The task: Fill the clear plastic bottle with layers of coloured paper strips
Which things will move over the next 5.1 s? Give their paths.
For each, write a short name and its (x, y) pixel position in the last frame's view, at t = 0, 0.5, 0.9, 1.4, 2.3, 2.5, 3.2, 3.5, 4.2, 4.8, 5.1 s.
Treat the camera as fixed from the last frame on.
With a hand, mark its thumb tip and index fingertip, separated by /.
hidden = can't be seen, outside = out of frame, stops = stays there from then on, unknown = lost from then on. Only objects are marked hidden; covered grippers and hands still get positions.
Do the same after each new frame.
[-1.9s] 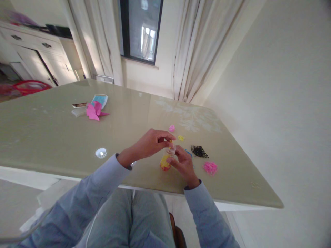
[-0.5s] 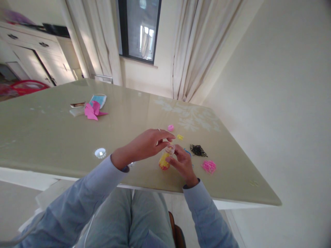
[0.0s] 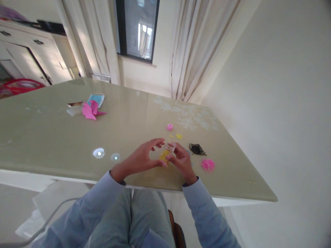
clear plastic bottle: (166, 154) (156, 146) (150, 146) stops
bunch of yellow paper strips: (179, 136) (179, 136) hidden hidden (181, 136) (179, 136) (178, 136) (180, 133) (176, 134) (172, 136) (171, 136)
left hand: (167, 164)/(165, 140) (158, 154)/(157, 142) (152, 151)/(152, 142) stops
right hand: (166, 156)/(166, 147) (168, 147)/(168, 139) (176, 143)/(176, 137) (173, 140)/(171, 143) (183, 135)/(180, 134) (181, 137)/(180, 132) (181, 136)/(179, 137) (181, 133)/(180, 136) (176, 134)/(175, 137) (174, 137)/(173, 139) (173, 136)/(173, 140)

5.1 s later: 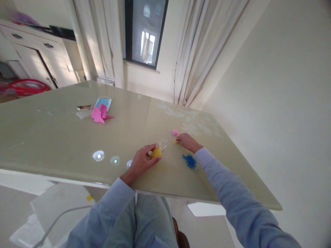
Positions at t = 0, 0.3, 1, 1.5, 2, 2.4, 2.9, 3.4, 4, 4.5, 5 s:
bunch of yellow paper strips: (176, 141) (176, 141) (183, 144) (178, 140) (174, 144) (175, 144) (173, 143) (178, 145) (174, 146) (170, 146) (170, 146)
right hand: (178, 142)/(178, 145) (177, 142)/(179, 145) (182, 143)/(181, 145) (179, 141)/(181, 146) (175, 144)/(176, 148) (175, 145)/(175, 147) (175, 144)/(177, 147) (175, 145)/(176, 147) (175, 148)/(175, 150) (173, 146)/(177, 151) (170, 144)/(169, 142)

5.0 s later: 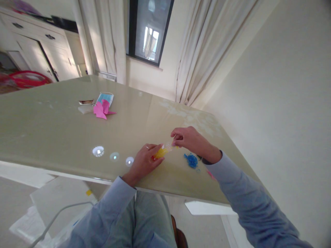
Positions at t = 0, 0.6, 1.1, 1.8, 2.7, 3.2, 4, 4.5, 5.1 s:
clear plastic bottle: (163, 151) (163, 152) (164, 153) (162, 151) (160, 148) (162, 150) (162, 151) (163, 154) (191, 165)
right hand: (173, 143)/(171, 141) (174, 139)/(168, 141) (173, 136)/(170, 137) (177, 141)/(174, 136) (174, 145)/(174, 148) (170, 141)/(168, 145) (171, 143)/(171, 141) (164, 159)/(164, 148) (188, 166)/(190, 156)

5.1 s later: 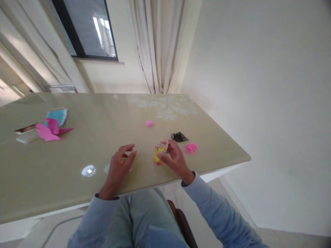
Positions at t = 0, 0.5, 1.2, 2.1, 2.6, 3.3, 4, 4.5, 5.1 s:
clear plastic bottle: (160, 153) (185, 150) (182, 154) (182, 153) (178, 155) (151, 158) (146, 158) (148, 156) (149, 159)
bunch of blue paper strips: (165, 148) (167, 147) (168, 145) (162, 143) (152, 148) (133, 152) (143, 152) (145, 148) (146, 152)
left hand: (135, 150)/(134, 146) (171, 155)/(168, 140) (167, 147)/(168, 144) (163, 143)/(166, 142) (152, 146)/(151, 147) (128, 153)/(134, 151) (137, 152)/(138, 156) (138, 147)/(144, 146) (140, 149)/(145, 152)
right hand: (157, 155)/(159, 145) (183, 149)/(184, 142) (180, 153)/(180, 146) (180, 153)/(180, 146) (176, 156)/(176, 147) (147, 162)/(148, 151) (140, 163)/(141, 151) (142, 162)/(144, 151) (143, 162)/(146, 151)

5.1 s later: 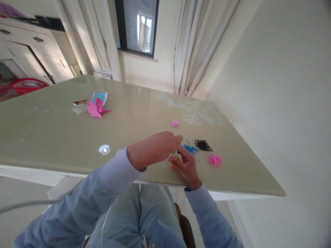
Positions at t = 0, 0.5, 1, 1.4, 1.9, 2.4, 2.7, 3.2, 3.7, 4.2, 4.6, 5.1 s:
clear plastic bottle: (174, 158) (176, 156) (176, 155) (176, 156) (179, 157) (178, 157) (180, 157) (180, 157) (181, 158) stops
bunch of blue paper strips: (175, 151) (176, 148) (175, 145) (176, 148) (180, 146) (179, 147) (179, 147) (179, 148) (181, 150) (182, 150) (185, 150) (185, 151)
left hand: (171, 146)/(174, 150) (173, 145)/(177, 152) (169, 144)/(178, 150) (172, 141)/(175, 148) (175, 140)/(181, 148) (177, 139)/(181, 139) (178, 135)/(181, 138) (179, 141)/(180, 148) (181, 139)/(183, 145) (184, 139)/(185, 146) (187, 139)/(189, 145) (188, 144)/(191, 151)
right hand: (169, 159)/(171, 149) (170, 157)/(171, 149) (172, 157)/(172, 148) (172, 158)/(173, 148) (176, 156)/(176, 147) (175, 157)/(176, 147) (176, 157)/(176, 146) (177, 156)/(176, 146) (181, 157)/(179, 148) (183, 156)/(181, 147) (184, 157)/(181, 148) (183, 157)/(181, 150)

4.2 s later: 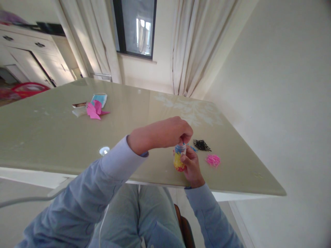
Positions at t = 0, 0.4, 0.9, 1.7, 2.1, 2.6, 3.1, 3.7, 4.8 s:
clear plastic bottle: (179, 158) (180, 158) (180, 157) (180, 156) (179, 155) (176, 152) (170, 152) (169, 153) (166, 150)
bunch of blue paper strips: (179, 149) (181, 150) (181, 151) (180, 151) (180, 151) (179, 150) (174, 151) (172, 151) (168, 149)
left hand: (181, 138)/(181, 146) (183, 139)/(185, 145) (184, 143)/(187, 150) (183, 140)/(193, 142) (187, 145)/(192, 132) (180, 160)/(179, 145) (170, 157)/(171, 146) (171, 157)/(171, 146) (167, 157)/(167, 146)
right hand: (180, 156)/(178, 147) (181, 157)/(179, 148) (180, 157)/(179, 150) (180, 158)/(178, 148) (181, 159)/(178, 147) (179, 159)/(178, 143) (177, 157)/(177, 150) (176, 157)/(174, 151) (193, 142)/(182, 140)

